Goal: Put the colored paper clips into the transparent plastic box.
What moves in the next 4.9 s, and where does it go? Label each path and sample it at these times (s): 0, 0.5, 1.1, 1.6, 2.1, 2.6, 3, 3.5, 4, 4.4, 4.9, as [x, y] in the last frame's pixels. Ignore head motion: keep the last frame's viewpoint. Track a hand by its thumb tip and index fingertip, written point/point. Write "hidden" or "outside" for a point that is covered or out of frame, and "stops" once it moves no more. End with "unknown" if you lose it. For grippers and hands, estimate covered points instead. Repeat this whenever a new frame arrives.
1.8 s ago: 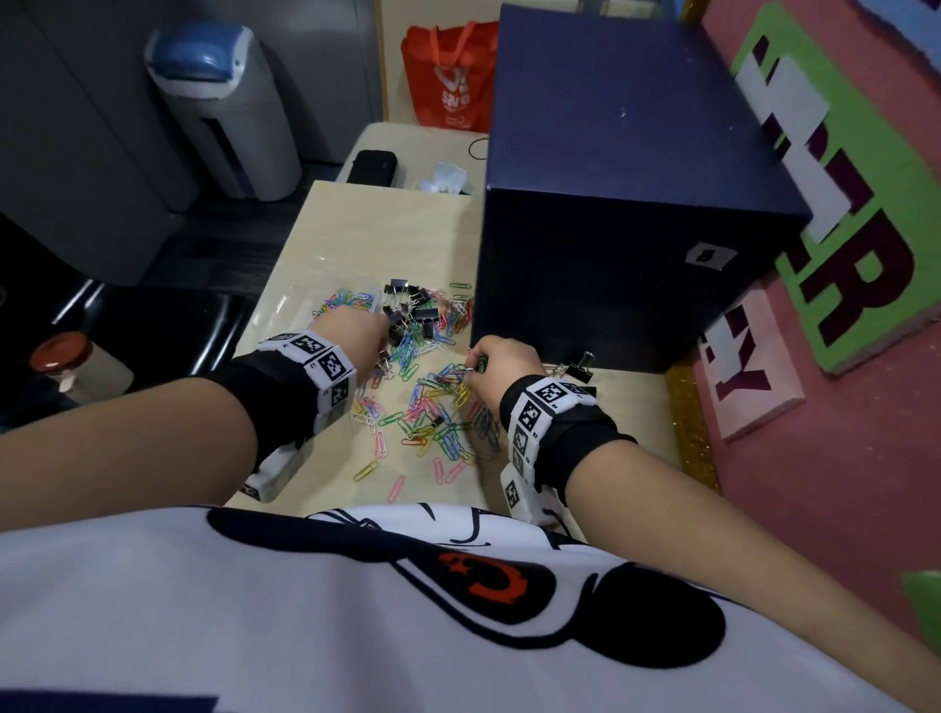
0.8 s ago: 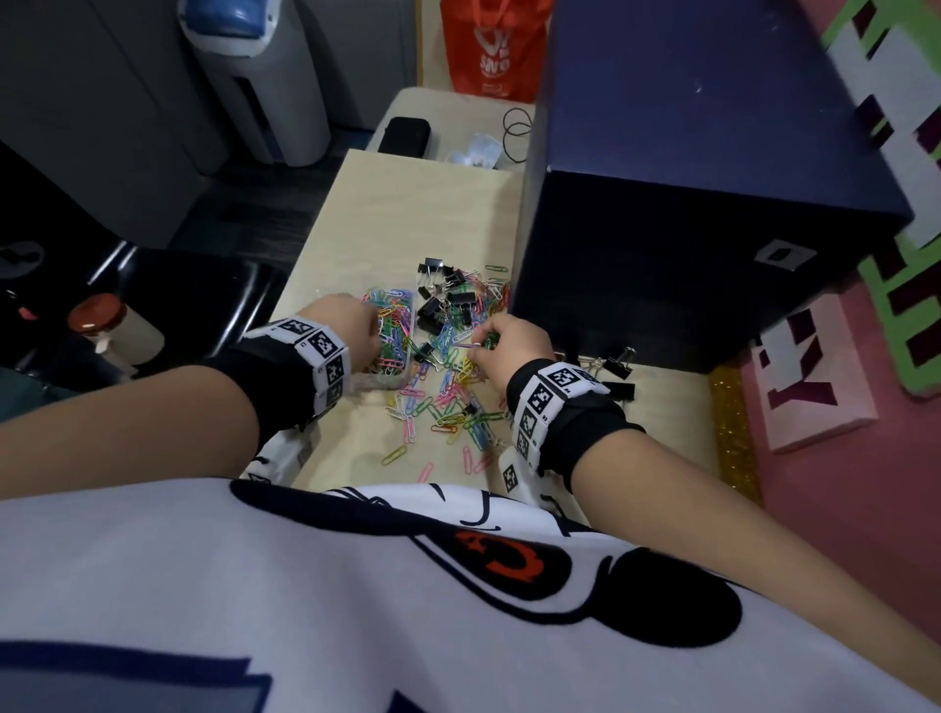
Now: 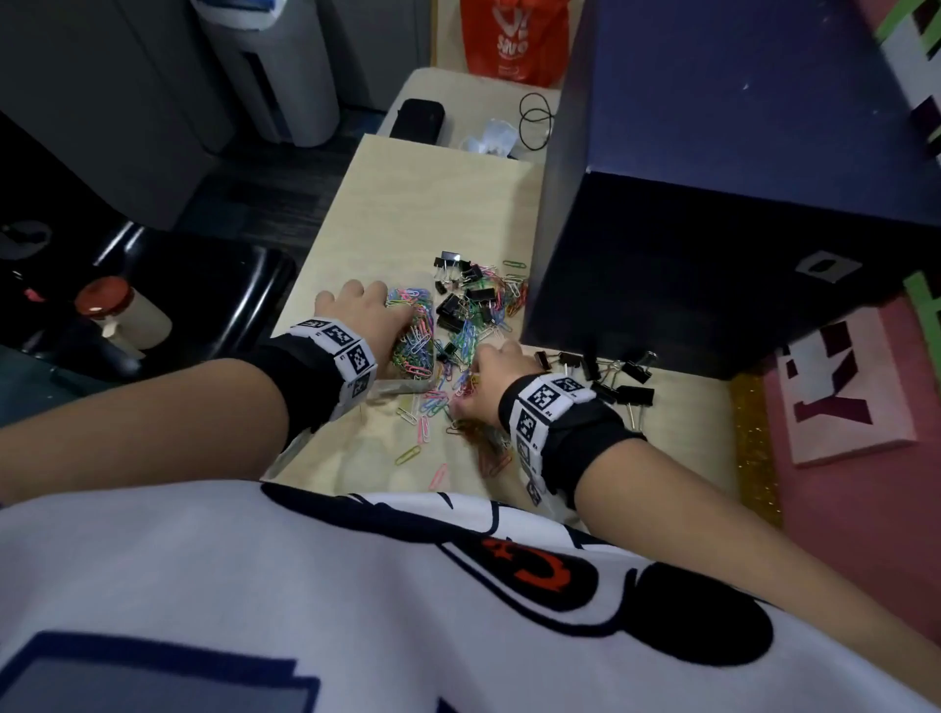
left hand: [396, 368]/[404, 319] [417, 312]/[409, 290] [469, 406]/[475, 387] [464, 385]/[470, 384] [400, 321]/[393, 310] [447, 376]/[455, 370] [475, 403]/[493, 388] [376, 349]/[351, 341] [391, 352]/[398, 308] [383, 356]/[391, 332] [376, 355]/[389, 330]
right hand: [452, 406]/[480, 366] [493, 382]/[498, 358] [521, 399]/[520, 387] [531, 388]/[515, 380] [421, 331]/[428, 299] [531, 405]/[521, 381] [507, 406]/[512, 376] [388, 354]/[403, 341] [449, 312]/[459, 308] [429, 339]/[424, 334] [399, 355]/[403, 320]

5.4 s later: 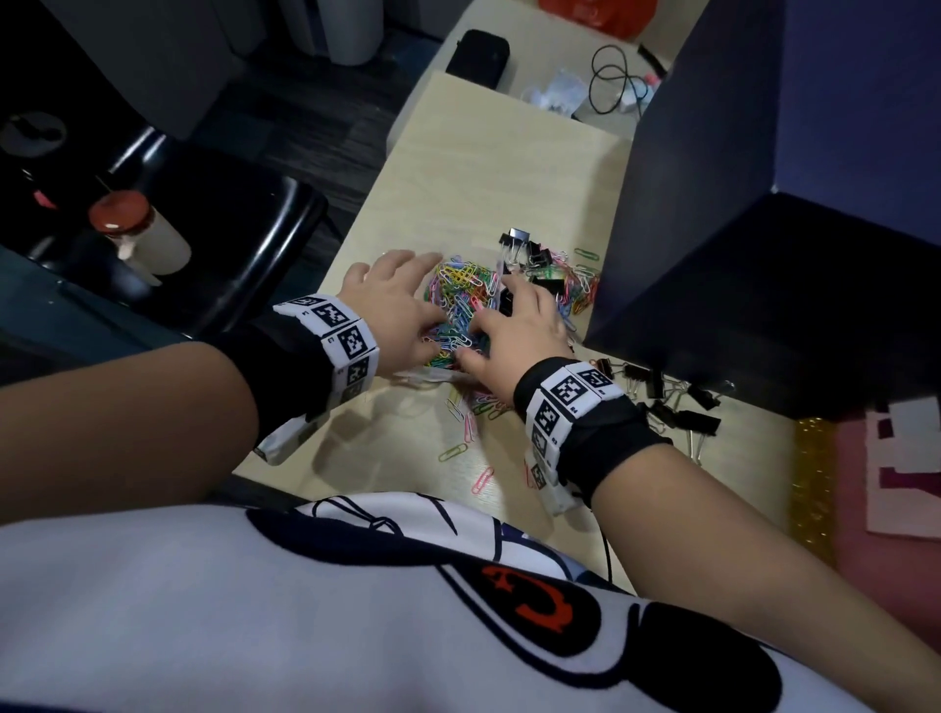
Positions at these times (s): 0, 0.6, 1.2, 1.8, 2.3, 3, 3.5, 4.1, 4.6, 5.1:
left hand: [444, 345]/[450, 315] [440, 311]/[444, 289] [450, 310]/[449, 286] [483, 351]/[471, 308] [470, 330]/[482, 308] [471, 339]/[475, 312] [465, 286]/[457, 284] [465, 347]/[472, 317] [455, 305]/[460, 299] [442, 295]/[465, 269]
right hand: [457, 349]/[471, 324] [530, 328]/[532, 316] [513, 373]/[509, 321] [560, 375]/[554, 351] [559, 373]/[579, 375] stops

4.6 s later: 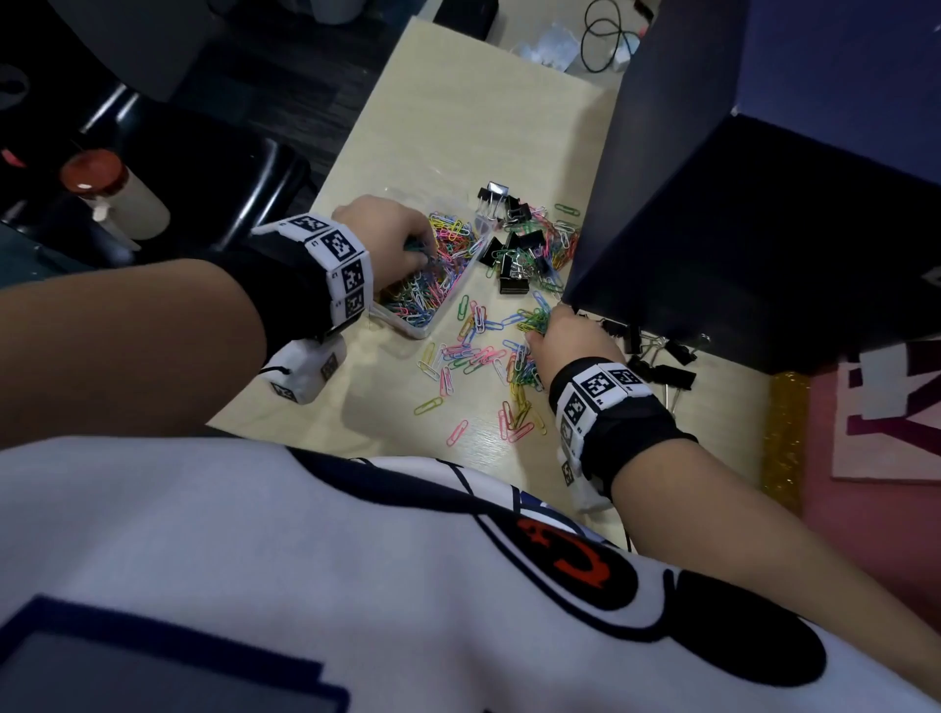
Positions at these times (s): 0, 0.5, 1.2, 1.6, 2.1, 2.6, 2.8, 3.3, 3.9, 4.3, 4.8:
transparent plastic box: [413, 257] [413, 257] [413, 257] [413, 257] [413, 257] [413, 257] [413, 257] [416, 220] stops
bunch of colored paper clips: hidden hidden hidden hidden hidden hidden hidden [524, 363] [510, 351] [500, 348] [523, 295]
left hand: [428, 257]/[434, 252] [414, 247]/[438, 220] [491, 316]/[494, 267] [477, 345]/[490, 321] [475, 334]/[485, 328] [444, 244]/[445, 229] [433, 263]/[423, 238] [425, 296]/[427, 271] [422, 381]/[445, 323] [438, 341]/[460, 324] [463, 289]/[479, 270]
right hand: [536, 328]/[557, 323] [541, 332]/[556, 327] [607, 335]/[614, 319] [518, 377]/[543, 296] [548, 353]/[531, 336] [490, 265]/[476, 253] [454, 254]/[454, 222] [515, 394]/[551, 340] [489, 364]/[529, 322] [511, 359]/[503, 342] [509, 288]/[507, 288]

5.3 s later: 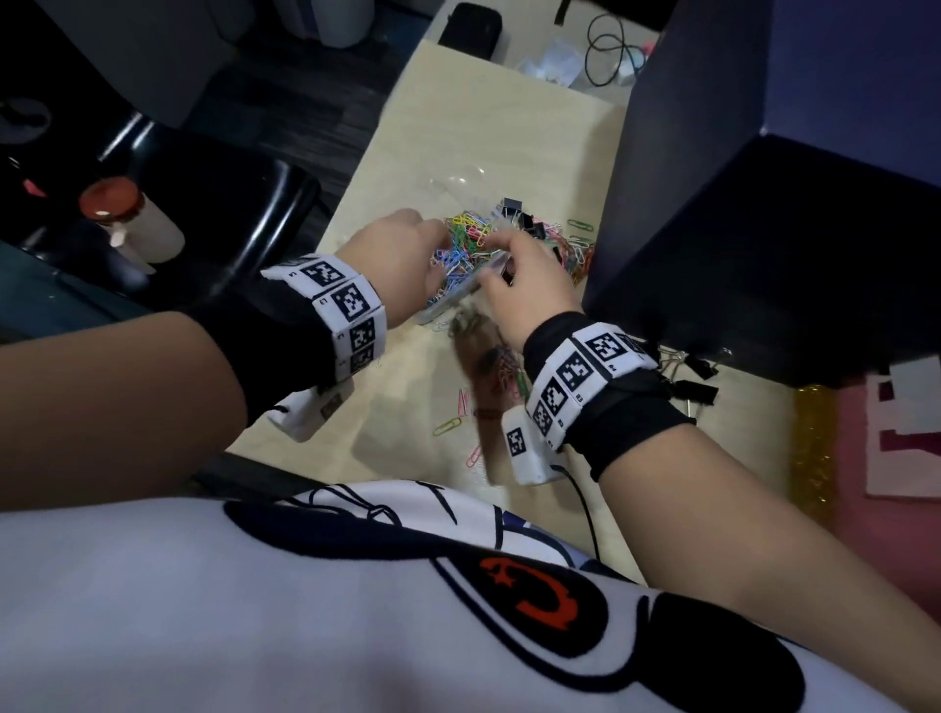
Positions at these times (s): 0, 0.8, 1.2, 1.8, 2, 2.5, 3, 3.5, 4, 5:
left hand: [444, 265]/[447, 238] [453, 448]/[467, 355] [471, 366]/[483, 345] [469, 357]/[478, 348] [470, 338]/[479, 332] [444, 247]/[442, 229] [454, 432]/[468, 368] [462, 358]/[475, 360] [425, 240]/[438, 226] [491, 346]/[520, 331]
right hand: [489, 266]/[485, 239] [517, 435]/[544, 381] [604, 380]/[608, 345] [524, 382]/[514, 359] [531, 366]/[520, 355] [470, 247]/[482, 223] [504, 406]/[491, 354] [534, 369]/[524, 367] [482, 228]/[479, 216] [618, 337]/[602, 334]

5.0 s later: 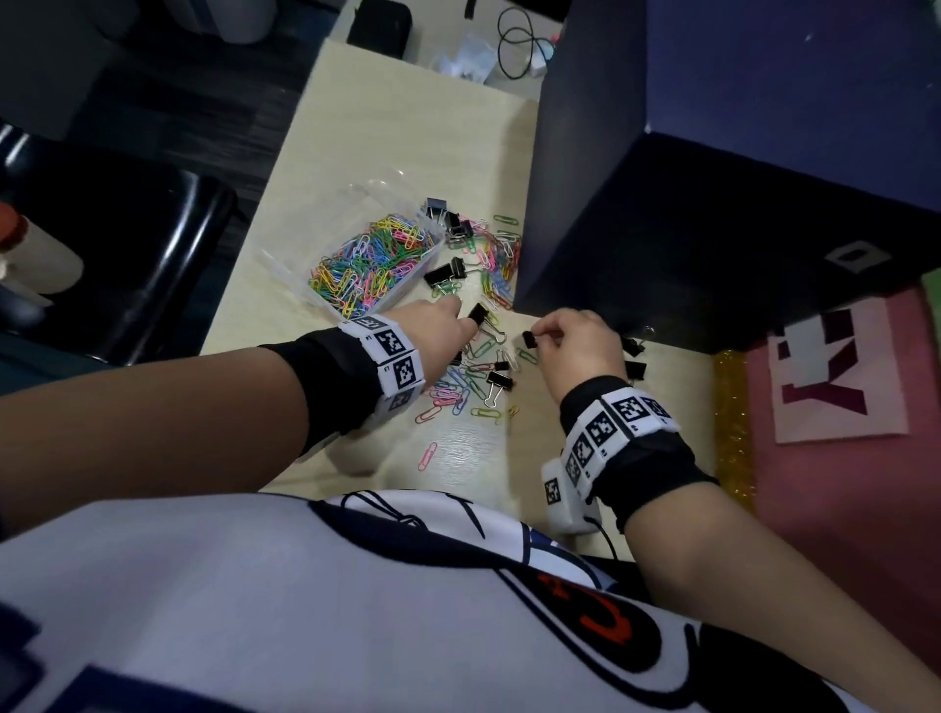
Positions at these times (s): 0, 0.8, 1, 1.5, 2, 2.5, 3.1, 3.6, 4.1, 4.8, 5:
black binder clip: hidden [444, 354] [444, 354] [448, 348] [451, 342] [455, 336] [443, 335] [438, 327] [434, 317] hidden hidden
left hand: [431, 348]/[458, 330] [429, 310]/[446, 296] [434, 310]/[454, 305] [458, 366]/[432, 347] [455, 357]/[446, 316] [454, 347]/[438, 309] [439, 345]/[426, 317] [437, 336]/[418, 307] [437, 326]/[420, 297] [472, 321]/[484, 296] [416, 349]/[431, 330]
right hand: [550, 326]/[535, 325] [509, 345]/[489, 328] [531, 333]/[523, 315] [491, 390]/[500, 359] [503, 392]/[495, 363] [563, 360]/[557, 354] [495, 367]/[498, 352] [542, 349]/[523, 320] [525, 376]/[516, 340] [516, 411]/[531, 378] [496, 418]/[495, 386]

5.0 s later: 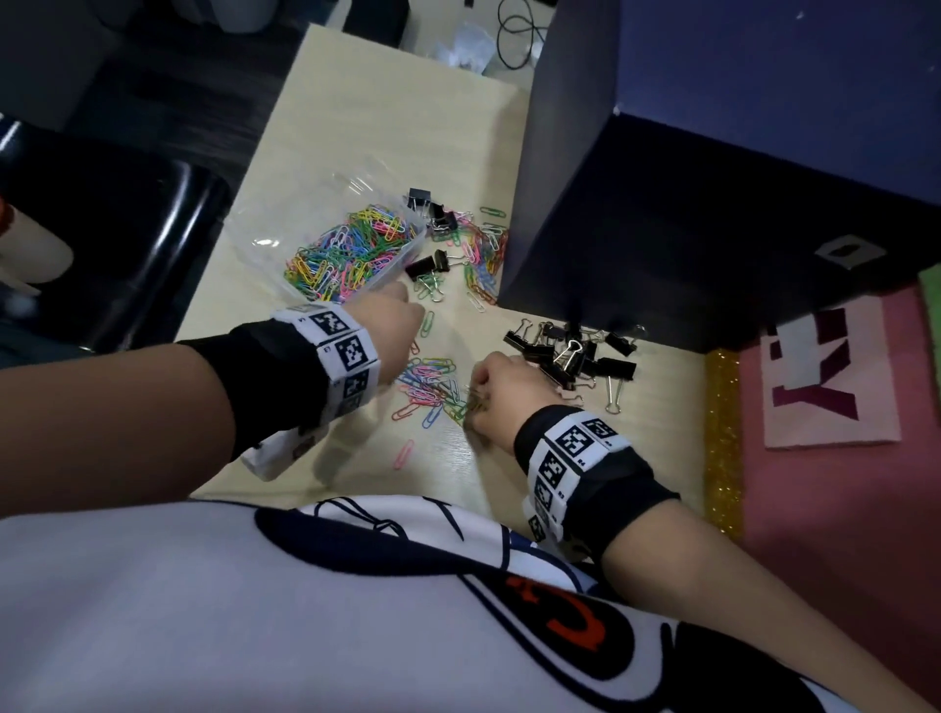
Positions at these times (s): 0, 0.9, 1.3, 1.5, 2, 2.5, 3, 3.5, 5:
small black binder clip: [441, 260] [441, 260] [441, 260] [441, 260] [441, 260] [441, 260] [441, 260] [447, 294] [490, 320]
left hand: [394, 344]/[411, 325] [323, 281]/[343, 272] [399, 294]/[424, 274] [381, 310]/[408, 293] [353, 323]/[371, 315] [363, 323]/[369, 317] [377, 331]/[392, 320] [373, 303]/[391, 289] [434, 317]/[441, 296]
right hand: [476, 415]/[477, 382] [457, 340]/[447, 299] [457, 309]/[442, 266] [454, 327]/[444, 302] [459, 254]/[482, 218] [451, 304]/[457, 292] [445, 292]/[441, 266] [442, 296]/[444, 273] [497, 313]/[495, 320]

